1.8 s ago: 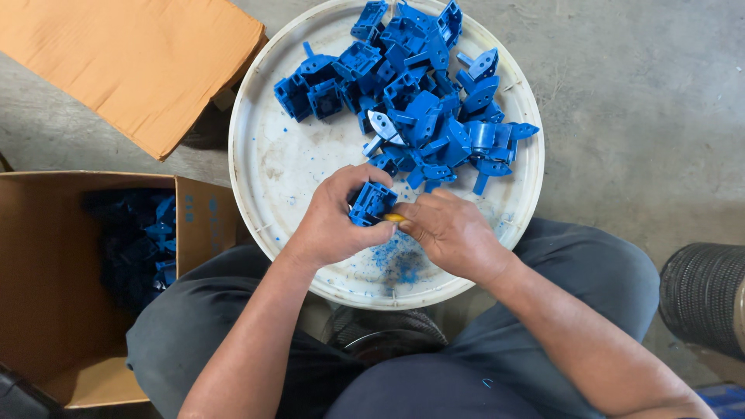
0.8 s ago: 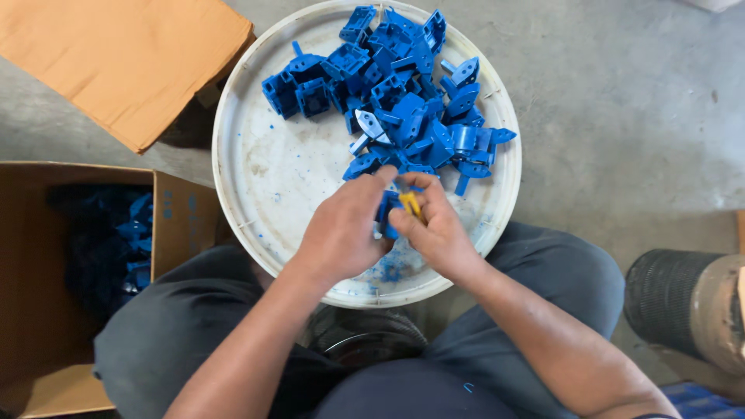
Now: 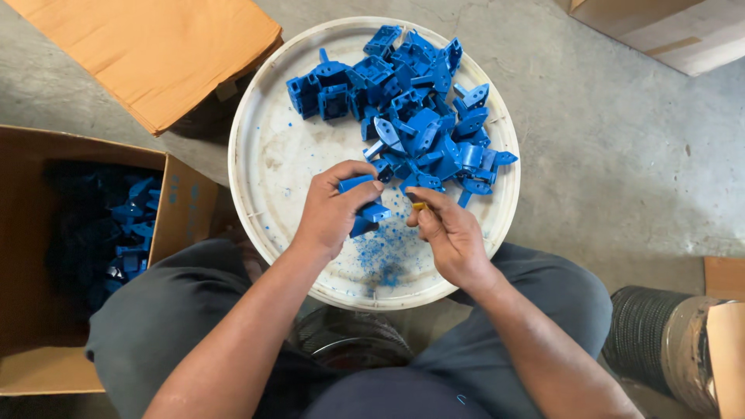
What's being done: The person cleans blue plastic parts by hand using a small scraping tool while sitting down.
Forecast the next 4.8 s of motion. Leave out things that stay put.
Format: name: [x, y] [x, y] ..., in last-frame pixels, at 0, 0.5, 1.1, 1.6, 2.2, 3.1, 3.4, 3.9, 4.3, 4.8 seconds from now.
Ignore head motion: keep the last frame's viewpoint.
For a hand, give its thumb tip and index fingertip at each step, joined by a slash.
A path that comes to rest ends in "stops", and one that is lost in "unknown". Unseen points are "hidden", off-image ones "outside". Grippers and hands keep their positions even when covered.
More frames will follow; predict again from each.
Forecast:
blue plastic part: [364, 207] [367, 225] [368, 230] [369, 224] [380, 212] [308, 210] [79, 265] hidden hidden hidden
yellow-handled scraping knife: [419, 206] [410, 224] [408, 227] [402, 241] [407, 225] [390, 233] [452, 178] [440, 181] [441, 190] [417, 208]
blue plastic part: [425, 182] [425, 182] [425, 182] [425, 182] [425, 182] [425, 182] [425, 182] [424, 180] [412, 211] [395, 212]
left hand: [380, 187]/[379, 178] [377, 199]/[382, 198] [378, 206]/[383, 210] [379, 196]/[381, 197] [388, 190]/[375, 185] [289, 172]/[303, 179] [32, 243]/[23, 245] [315, 253]/[293, 229] [354, 247]/[337, 221] [384, 254]/[384, 220]
right hand: [423, 215]/[411, 193] [386, 239]/[401, 223] [378, 237]/[407, 229] [374, 246]/[397, 247] [375, 244]/[409, 239] [381, 242]/[384, 232] [445, 187]/[447, 178] [429, 191]/[443, 184] [430, 197]/[435, 203] [409, 218]/[415, 206]

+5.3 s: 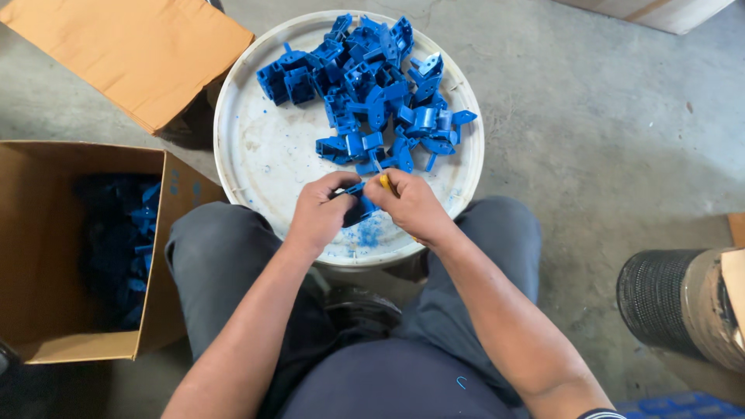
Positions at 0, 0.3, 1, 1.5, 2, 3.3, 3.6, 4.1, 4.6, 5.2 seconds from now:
yellow-handled scraping knife: [384, 180] [382, 190] [384, 190] [362, 190] [368, 196] [367, 203] [362, 202] [364, 201] [363, 202] [357, 202]
blue plastic part: [359, 201] [351, 202] [335, 190] [340, 200] [351, 212] stops
left hand: [355, 199]/[359, 183] [344, 199]/[351, 184] [325, 192]/[326, 180] [330, 186]/[336, 179] [350, 173]/[347, 174] stops
right hand: [366, 195]/[373, 195] [363, 195]/[365, 183] [368, 199]/[375, 197] [368, 195]/[357, 185] [340, 234]/[359, 195] [339, 238]/[368, 208] [336, 235]/[364, 206] [337, 234]/[367, 204] [336, 231]/[364, 203] [336, 231]/[365, 211]

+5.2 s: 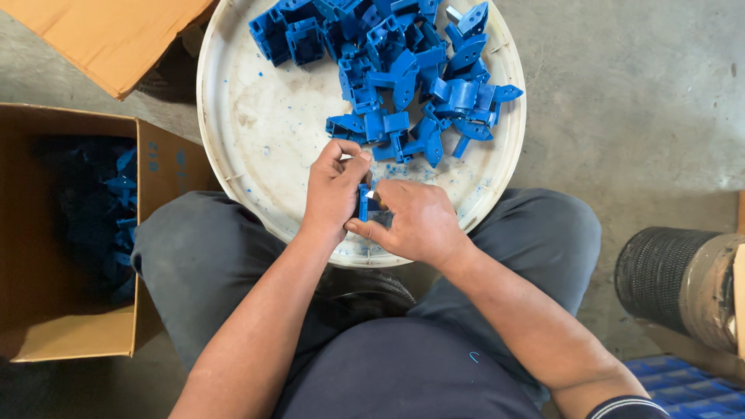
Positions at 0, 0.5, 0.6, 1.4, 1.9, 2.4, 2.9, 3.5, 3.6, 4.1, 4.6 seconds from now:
yellow-handled scraping knife: [377, 196] [378, 194] [377, 196] [376, 203] [376, 214] [397, 197] [394, 184] [390, 192] stops
left hand: [368, 155]/[363, 156] [367, 158]/[363, 157] [367, 158]/[363, 158] [365, 154]/[361, 156] [363, 154]/[358, 157] [354, 152]/[359, 158] [356, 155]/[372, 171] [365, 147]/[369, 169] [364, 150]/[370, 172] [365, 153]/[372, 177] [367, 152]/[369, 179]
right hand: [350, 230]/[386, 206] [349, 231]/[380, 199] [348, 231]/[385, 207] [349, 228]/[386, 212] [349, 229]/[388, 222] [369, 204]/[390, 207] [355, 221]/[394, 188] stops

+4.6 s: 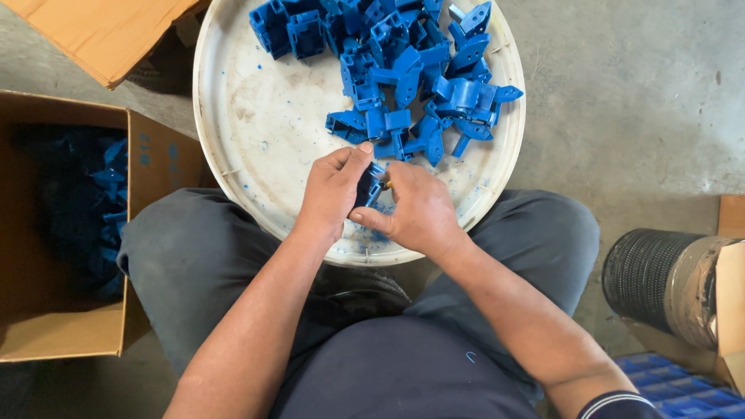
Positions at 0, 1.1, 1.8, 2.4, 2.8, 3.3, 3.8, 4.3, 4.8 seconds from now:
yellow-handled scraping knife: [388, 184] [388, 177] [387, 187] [372, 185] [372, 185] [373, 185] [393, 181] [379, 170] [383, 180]
blue plastic part: [369, 187] [364, 172] [368, 175] [353, 183] stops
left hand: [365, 145]/[367, 173] [360, 162]/[353, 164] [366, 167]/[360, 168] [343, 136]/[339, 165] [347, 136]/[339, 167] [350, 137]/[341, 167] [348, 136]/[341, 168] [368, 147]/[360, 154] [359, 144]/[358, 166]
right hand: [349, 217]/[391, 188] [356, 192]/[387, 185] [359, 189]/[393, 199] [379, 187]/[373, 184] [373, 192]/[370, 186] [368, 194]/[371, 185] [367, 192]/[368, 165] [391, 176]/[384, 162] [351, 217]/[381, 182]

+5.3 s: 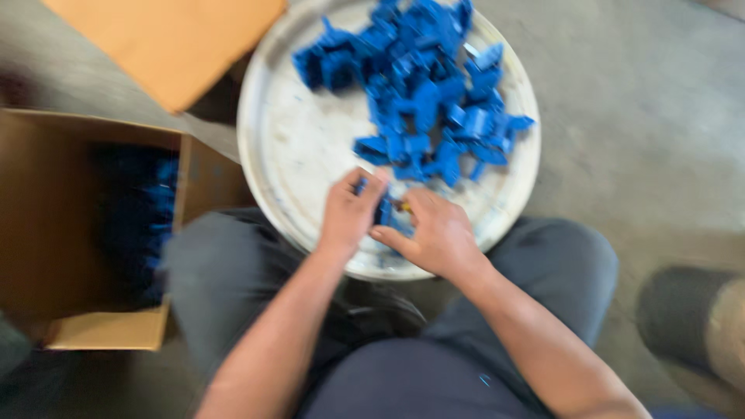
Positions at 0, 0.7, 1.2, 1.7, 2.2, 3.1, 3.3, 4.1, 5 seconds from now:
yellow-handled scraping knife: [404, 206] [394, 204] [386, 202] [388, 203] [390, 202] [389, 207] [389, 207] [398, 202] [397, 183]
blue plastic part: [382, 208] [413, 248] [368, 195] stops
left hand: [382, 175]/[379, 195] [414, 215]/[406, 232] [369, 155]/[366, 179] [373, 154]/[368, 179] [372, 152]/[368, 177] [368, 149]/[364, 176] [366, 149]/[365, 175] [341, 145]/[348, 168] [353, 151]/[356, 169]
right hand: [376, 237]/[403, 211] [401, 276]/[432, 254] [357, 230]/[392, 208] [358, 231]/[393, 210] [360, 229]/[394, 206] [359, 227]/[397, 214] [357, 228]/[391, 211] [363, 216]/[401, 213] [401, 182]/[396, 194]

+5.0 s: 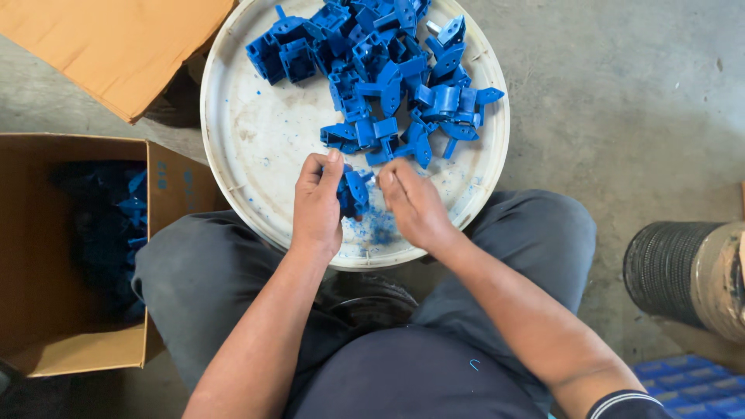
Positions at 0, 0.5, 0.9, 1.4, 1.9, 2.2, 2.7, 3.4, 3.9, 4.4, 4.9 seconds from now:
yellow-handled scraping knife: [380, 180] [369, 182] [370, 212] [375, 196] [371, 199] [378, 215] [392, 202] [380, 207] [383, 204] [383, 191] [380, 192]
left hand: [332, 154]/[337, 171] [348, 158]/[345, 178] [341, 151]/[340, 173] [334, 146]/[336, 170] [342, 147]/[341, 171] [344, 150]/[341, 171] [341, 162]/[343, 167] [333, 157]/[333, 186] [320, 153]/[329, 155] [345, 166]/[345, 168] [347, 164]/[340, 170]
right hand: [382, 179]/[380, 192] [371, 178]/[382, 181] [372, 208]/[382, 209] [350, 218]/[371, 194] [350, 221]/[372, 197] [352, 223]/[388, 223] [377, 197]/[374, 204] [355, 224]/[384, 208] [355, 222]/[382, 220] [364, 199]/[372, 200] [354, 243]/[379, 200]

